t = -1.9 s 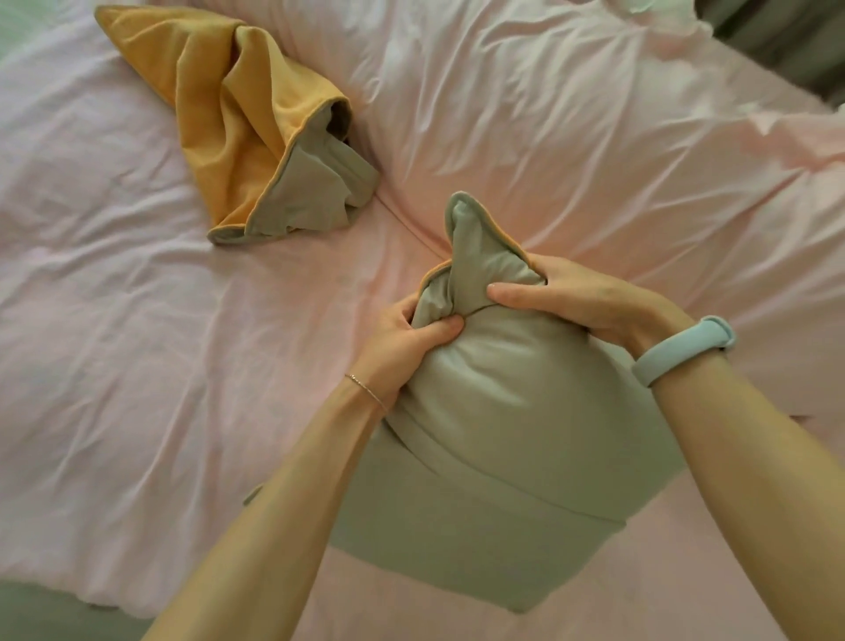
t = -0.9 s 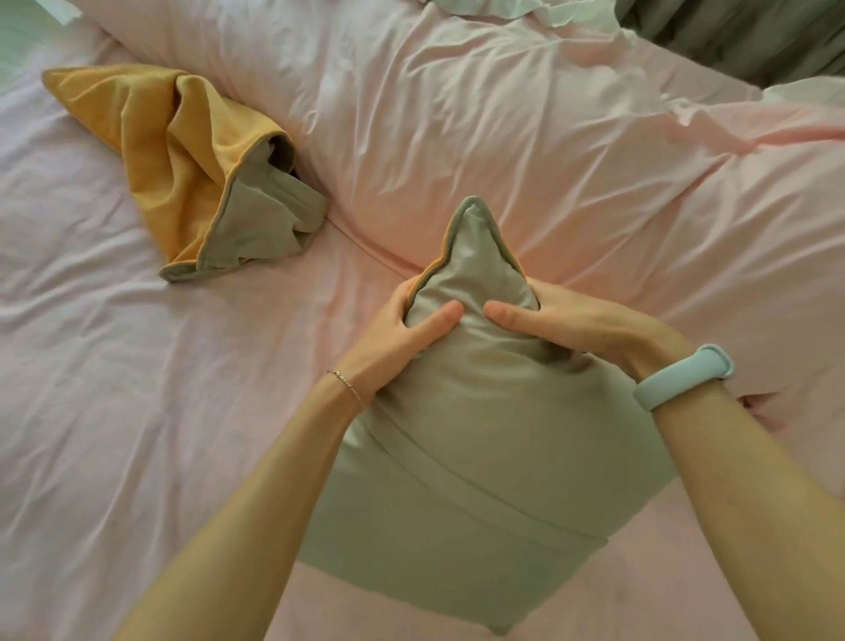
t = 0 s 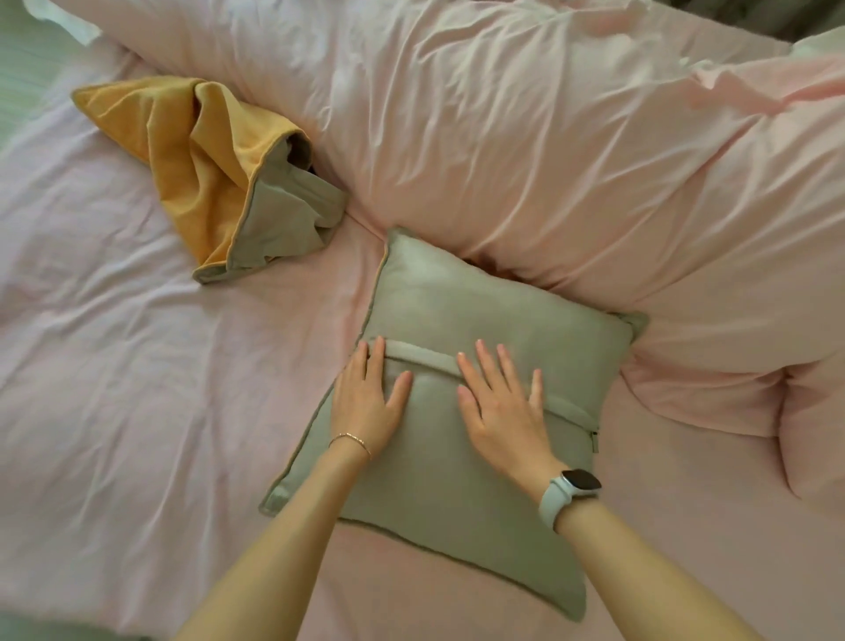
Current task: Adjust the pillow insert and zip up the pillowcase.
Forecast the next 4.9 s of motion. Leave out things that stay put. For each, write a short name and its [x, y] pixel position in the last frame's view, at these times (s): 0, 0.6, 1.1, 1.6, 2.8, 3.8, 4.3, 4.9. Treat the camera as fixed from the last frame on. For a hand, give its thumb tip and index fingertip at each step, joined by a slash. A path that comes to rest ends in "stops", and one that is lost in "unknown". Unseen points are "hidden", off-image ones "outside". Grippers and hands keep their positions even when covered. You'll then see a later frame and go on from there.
sage green pillow: [456, 416] [469, 417] [464, 378] [462, 416] [446, 450] [424, 493] [432, 436] [420, 463]
left hand: [412, 365]/[377, 330] [401, 320]/[388, 290] [383, 299]/[369, 278] [375, 330]/[359, 328] [436, 362]/[419, 317] [416, 422]/[415, 379] [419, 370]/[422, 337] [418, 355]/[412, 350]
right hand: [458, 387]/[457, 346] [434, 340]/[440, 302] [403, 295]/[403, 267] [503, 354]/[497, 334] [499, 398]/[534, 365] [437, 419]/[453, 375] [435, 365]/[447, 335] [442, 358]/[447, 355]

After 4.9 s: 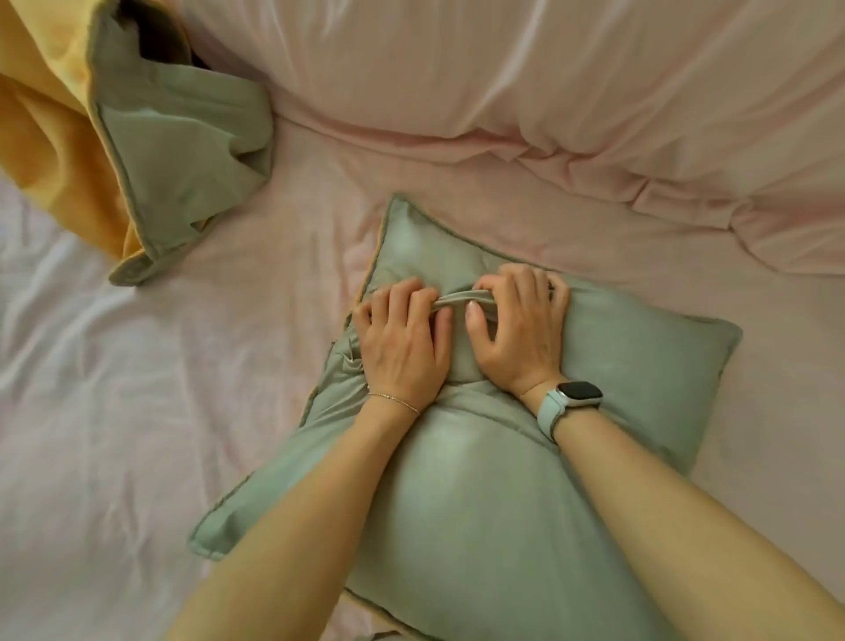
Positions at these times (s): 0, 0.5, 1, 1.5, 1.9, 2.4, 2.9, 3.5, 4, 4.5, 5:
sage green pillow: [482, 443] [496, 483] [499, 477] [501, 487] [506, 501] [465, 486] [481, 467] [486, 416] [485, 514] [472, 464] [488, 507]
left hand: [441, 301]/[431, 295] [440, 445]/[420, 382] [450, 284]/[407, 266] [391, 252]/[401, 266] [392, 269]/[387, 284] [303, 263]/[241, 225] [450, 326]/[409, 267] [450, 233]/[409, 229] [431, 400]/[382, 314] [336, 425]/[335, 390] [333, 489]/[317, 478]
right hand: [475, 296]/[481, 286] [464, 319]/[479, 254] [466, 324]/[477, 262] [436, 261]/[433, 263] [410, 262]/[439, 287] [566, 344]/[570, 289] [588, 368]/[612, 318] [596, 277]/[598, 260] [634, 463]/[677, 396] [584, 458]/[586, 407] [683, 476]/[678, 470]

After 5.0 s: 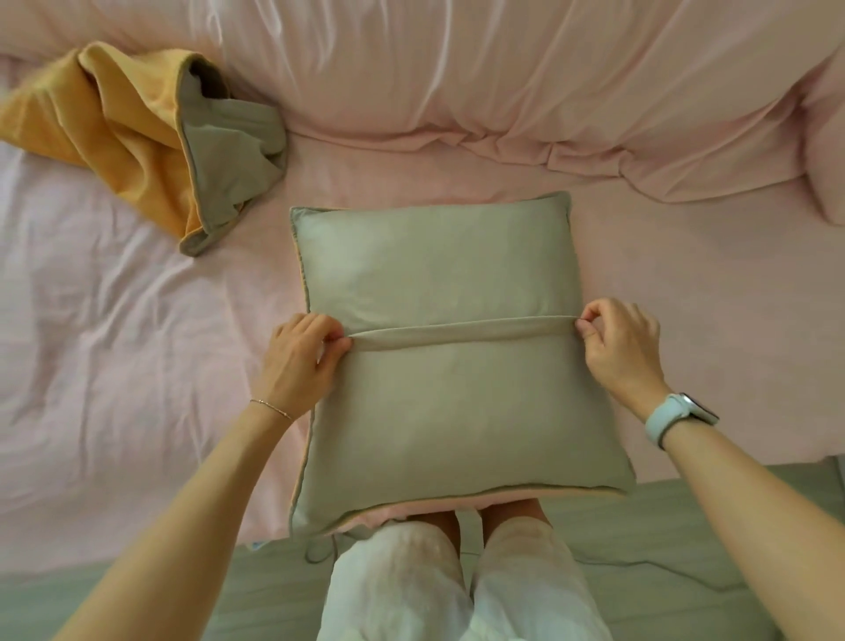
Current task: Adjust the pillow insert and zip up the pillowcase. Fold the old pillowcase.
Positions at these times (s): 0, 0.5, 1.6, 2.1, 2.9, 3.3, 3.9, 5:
sage green pillow: [452, 350] [447, 350] [443, 345] [445, 351] [444, 346] [443, 345] [444, 347] [466, 304]
left hand: [345, 335]/[334, 343] [426, 331]/[414, 284] [430, 359]/[412, 310] [432, 274]/[416, 232] [406, 339]/[401, 323] [410, 341]/[412, 322] [396, 365]/[352, 318] [405, 303]/[341, 276]
right hand: [581, 315]/[583, 319] [490, 322]/[487, 279] [493, 349]/[494, 301] [459, 285]/[449, 245] [447, 342]/[452, 333] [456, 331]/[452, 316] [549, 343]/[564, 311] [546, 284]/[582, 245]

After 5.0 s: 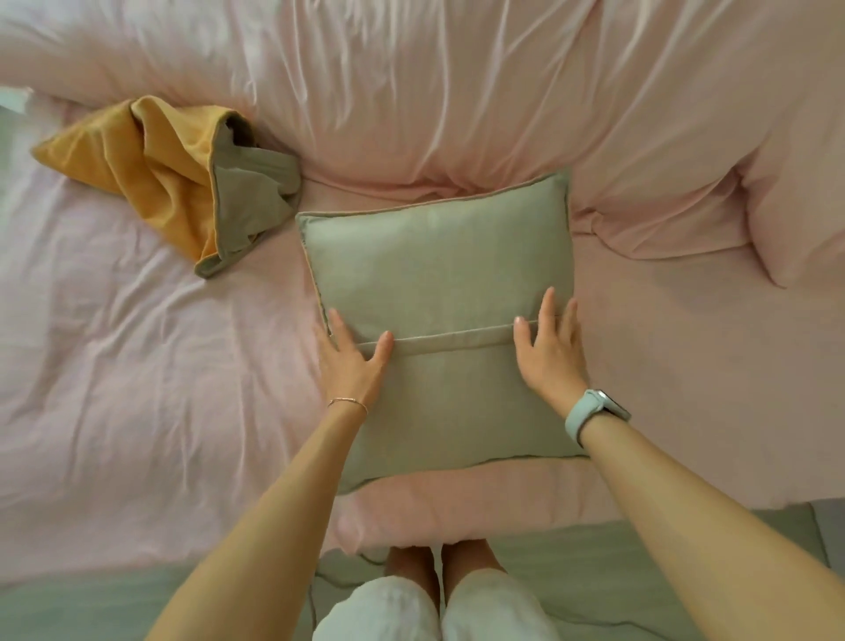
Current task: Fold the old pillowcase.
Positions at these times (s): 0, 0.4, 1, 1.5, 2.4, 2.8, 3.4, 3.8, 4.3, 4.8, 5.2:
sage green pillow: [449, 333] [453, 333] [407, 311] stops
yellow and grey pillowcase: [185, 174] [185, 174] [185, 174] [146, 164] [144, 123] [114, 116] outside outside outside [54, 179] [173, 197]
left hand: [394, 328]/[339, 302] [342, 376]/[317, 342] [156, 342]/[136, 315] [110, 314]/[93, 293] outside outside unknown
right hand: [519, 318]/[552, 287] [456, 351]/[467, 306] [207, 274]/[190, 256] [116, 218]/[140, 228] unknown

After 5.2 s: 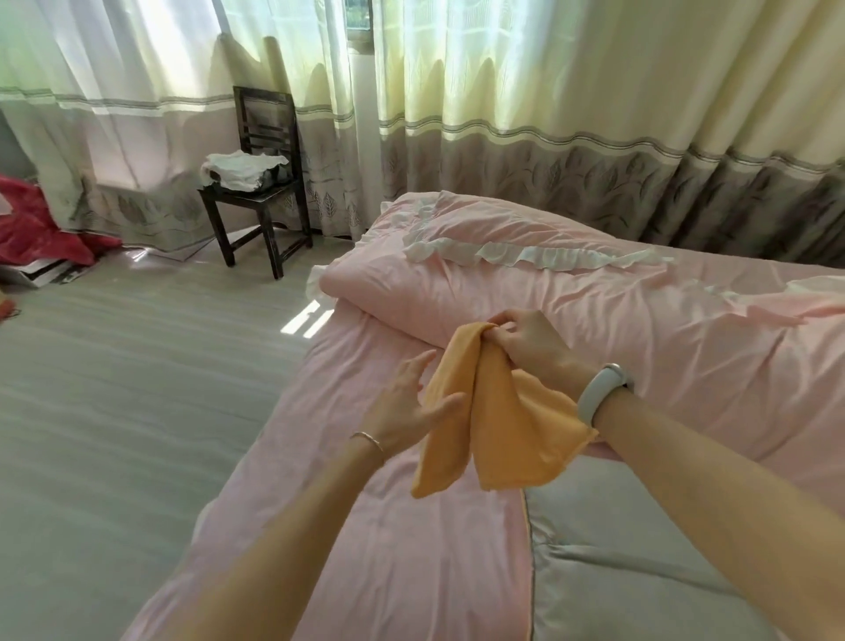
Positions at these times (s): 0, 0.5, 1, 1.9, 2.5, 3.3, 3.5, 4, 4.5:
yellow and grey pillowcase: [495, 416] [452, 402] [451, 404] [430, 425] [393, 615] outside outside outside outside
left hand: [461, 393]/[438, 348] [432, 318]/[436, 323] [440, 337]/[447, 343] [409, 310]/[388, 317] outside outside outside outside outside
right hand: [483, 325]/[478, 325] [492, 382]/[489, 372] [448, 400]/[458, 364] [483, 398]/[482, 357] [353, 555]/[359, 549] outside outside outside outside

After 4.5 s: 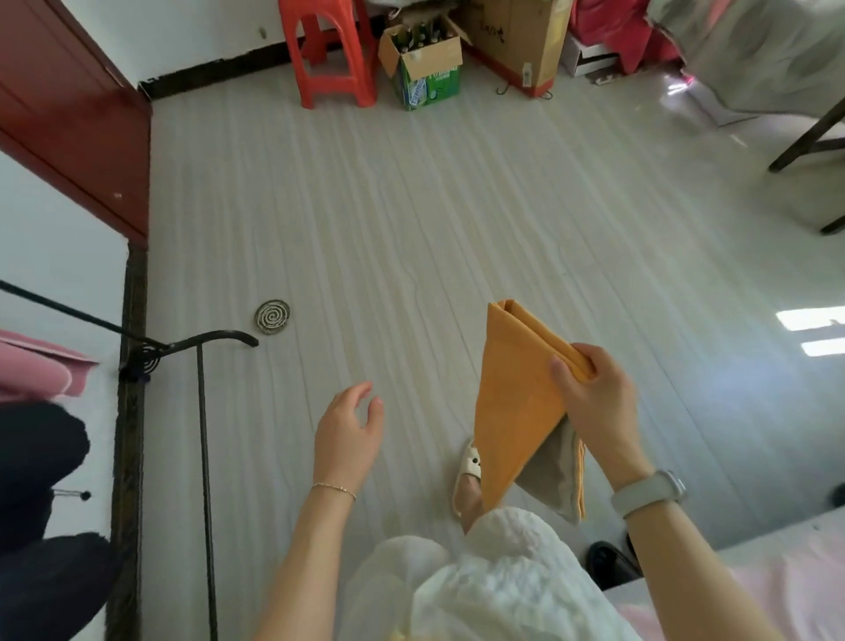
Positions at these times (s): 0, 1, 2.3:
yellow and grey pillowcase: [531, 407] [780, 81] outside
left hand: [375, 394]/[371, 382] [670, 40]/[660, 50] outside
right hand: [553, 349]/[562, 340] [824, 52]/[835, 62] outside

